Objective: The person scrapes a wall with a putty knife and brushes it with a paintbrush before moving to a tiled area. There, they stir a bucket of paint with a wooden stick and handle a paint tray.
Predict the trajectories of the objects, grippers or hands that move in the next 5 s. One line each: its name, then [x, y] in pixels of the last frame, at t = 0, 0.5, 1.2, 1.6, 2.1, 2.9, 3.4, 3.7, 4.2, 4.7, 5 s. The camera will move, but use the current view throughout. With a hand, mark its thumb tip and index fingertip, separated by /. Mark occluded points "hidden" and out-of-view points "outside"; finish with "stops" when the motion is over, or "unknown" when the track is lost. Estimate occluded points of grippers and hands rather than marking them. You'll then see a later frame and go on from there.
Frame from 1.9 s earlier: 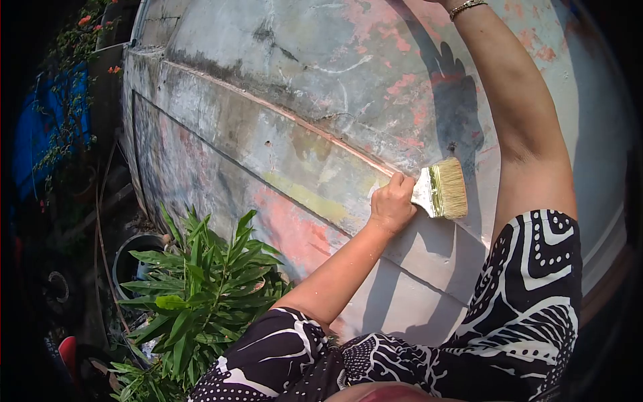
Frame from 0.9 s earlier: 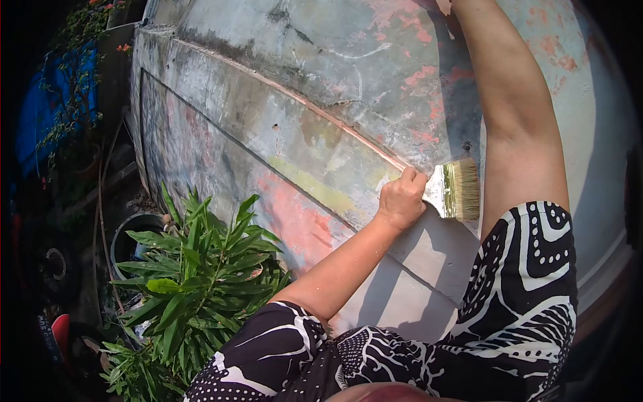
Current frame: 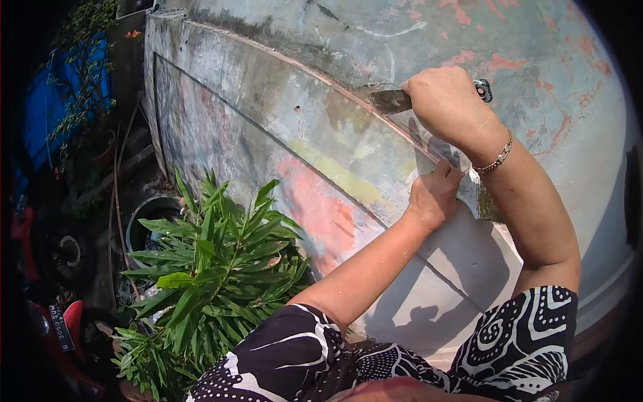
wide paintbrush: [475, 191] [475, 182] [496, 229] [403, 145] [286, 56] [268, 48] [172, 52] [230, 68] [392, 199] [181, 172] [333, 234]
putty knife: [417, 97] [532, 228] [524, 273] [517, 264] [514, 272] [515, 274] [515, 273] [514, 273] [512, 276] [507, 275] [515, 269]
left hand: [450, 190]/[458, 175] [446, 187]/[451, 179] [476, 228]/[479, 220] [372, 139]/[388, 133] [264, 55]/[267, 55] [243, 44]/[250, 43] [168, 72]/[163, 68] [212, 83]/[213, 79] [374, 217]/[367, 215] [184, 198]/[175, 189] [324, 251]/[310, 252]
right hand: [423, 95]/[423, 96] [534, 248]/[545, 222] [516, 281]/[525, 271] [509, 274]/[523, 264] [511, 268]/[524, 262] [512, 267]/[524, 264] [511, 265]/[524, 262] [512, 265]/[524, 262] [504, 282]/[525, 262] [503, 279]/[526, 265] [504, 279]/[523, 268]

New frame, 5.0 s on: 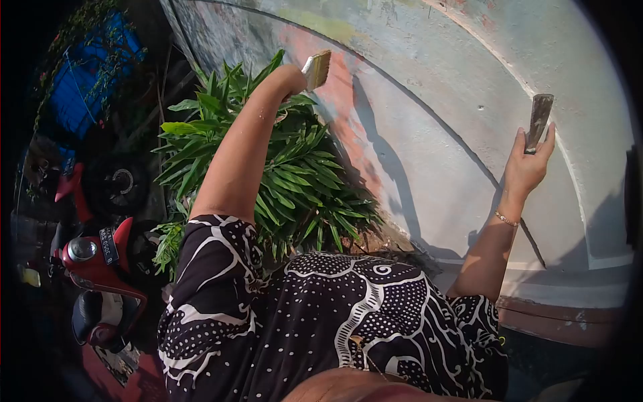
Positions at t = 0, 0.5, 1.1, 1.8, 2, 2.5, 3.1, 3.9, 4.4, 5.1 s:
wide paintbrush: [312, 71] [352, 99] [355, 168] [300, 226] [309, 216] [390, 247] [374, 234] [441, 277] [429, 287] [413, 319]
putty knife: [537, 125] [323, 197] [352, 206] [436, 267] [431, 261] [469, 241] [418, 242] [442, 281] [440, 289] hidden
left hand: [304, 87]/[292, 90] [342, 124]/[340, 119] [344, 188]/[341, 184] [301, 241]/[296, 243] [306, 228]/[297, 225] [384, 254]/[382, 258] [365, 241]/[365, 243] [429, 297]/[427, 291] [446, 270]/[449, 258] unknown
right hand: [523, 135]/[549, 127] [358, 215]/[347, 198] [373, 219]/[366, 205] [440, 279]/[437, 281] [431, 273]/[435, 271] [443, 269]/[460, 255] [412, 262]/[418, 254] [429, 280]/[418, 282] [425, 294]/[421, 293] [412, 321]/[407, 323]

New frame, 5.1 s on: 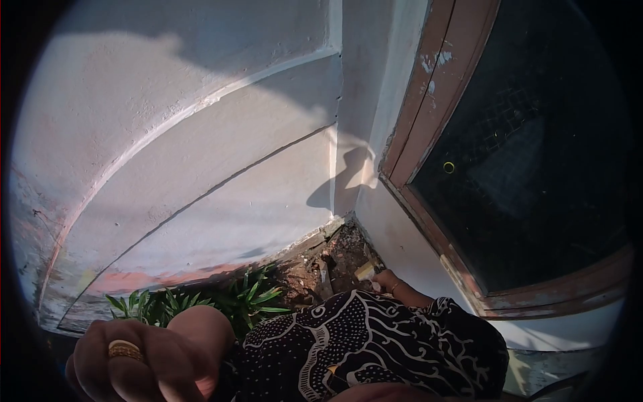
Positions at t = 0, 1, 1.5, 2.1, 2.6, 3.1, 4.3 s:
wide paintbrush: [369, 274] [385, 280] [387, 274] [400, 273] [402, 296] [404, 345] [377, 398]
putty knife: hidden hidden hidden hidden [391, 289] [408, 344] [383, 395]
right hand: [370, 277]/[371, 282] [390, 290]/[391, 287] [390, 288]/[393, 285] [403, 287]/[403, 284] [403, 304]/[405, 305] [397, 360]/[399, 359] [373, 401]/outside

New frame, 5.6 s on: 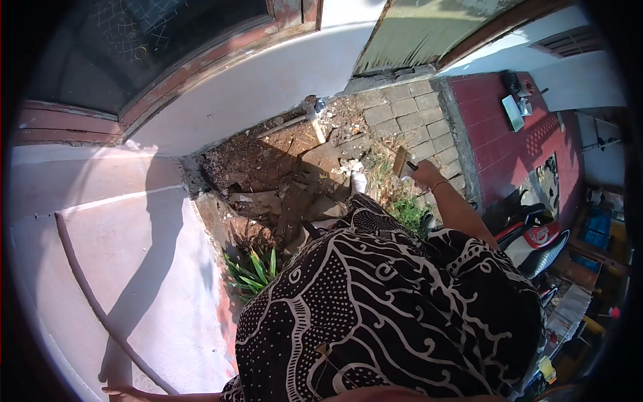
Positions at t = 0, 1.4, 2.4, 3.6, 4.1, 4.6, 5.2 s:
wide paintbrush: [404, 164] [442, 177] [459, 198] [454, 219] [446, 203] [475, 171] [475, 209]
putty knife: [408, 162] hidden [462, 195] [460, 214] [453, 202] [478, 173] [477, 212]
left hand: [97, 371]/outside outside outside outside outside outside [529, 24]/[530, 11]
right hand: [412, 174]/[417, 178] [447, 196]/[445, 191] [458, 205]/[457, 210] [452, 229]/[450, 231] [445, 206]/[444, 211] [473, 175]/[472, 183] [470, 214]/[469, 216]

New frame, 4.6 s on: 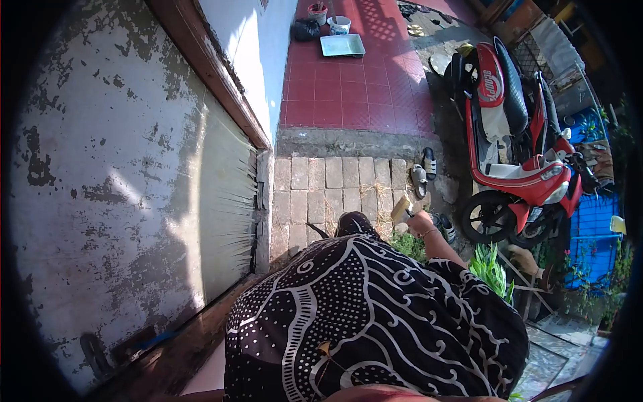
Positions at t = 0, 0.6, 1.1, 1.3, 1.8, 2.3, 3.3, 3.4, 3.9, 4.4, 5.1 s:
wide paintbrush: [404, 211] [439, 206] [455, 203] [449, 196] [433, 178] [454, 162] hidden hidden [423, 77] [420, 46] [426, 24]
putty knife: [407, 207] [443, 203] [458, 197] [452, 191] [436, 176] [455, 158] hidden hidden [421, 74] [422, 45] [427, 21]
left hand: [119, 401]/outside [201, 65]/[170, 60] [207, 19]/[165, 43] [202, 21]/[165, 48] [199, 21]/[164, 49] [201, 15]/[168, 41] [189, 20]/[162, 52] [191, 17]/[164, 50] [217, 21]/[197, 33] [308, 50]/[290, 59] [382, 10]/[380, 17]
right hand: [407, 220]/[414, 222] [441, 219]/[442, 218] [456, 215]/[458, 217] [438, 234]/[438, 238] [435, 187]/[435, 192] [458, 175]/[457, 175] [455, 155]/[454, 155] [452, 144]/[451, 145] [427, 87]/[427, 88] [424, 49]/[425, 52] [429, 25]/[430, 28]

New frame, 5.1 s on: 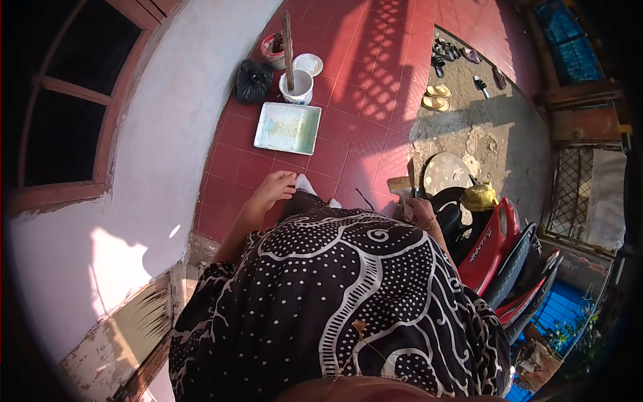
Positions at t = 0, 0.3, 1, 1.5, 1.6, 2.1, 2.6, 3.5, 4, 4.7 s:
wide paintbrush: [402, 191] [357, 113] [269, 114] [318, 170] [319, 177] [309, 195] [363, 155] [292, 131] [272, 103] [280, 116]
putty knife: [412, 182] [375, 101] [410, 103] [400, 113] [399, 99] [381, 75] [385, 70] [311, 63] stops
left hand: [293, 173]/[293, 177] [349, 117]/[361, 134] [287, 121]/[283, 124] [343, 185]/[328, 183] [341, 189]/[331, 191] [334, 196]/[328, 203] [387, 155]/[374, 157] [309, 131]/[308, 133] [286, 108]/[284, 109] [294, 116]/[292, 117]
right hand: [407, 197]/[404, 205] [381, 136]/[374, 142] [410, 121]/[413, 125] [426, 130]/[424, 132] [421, 123]/[417, 125] [404, 88]/[401, 92] [408, 76]/[409, 80] [323, 66]/[325, 65] [311, 49]/[306, 48] [277, 64]/[273, 64]

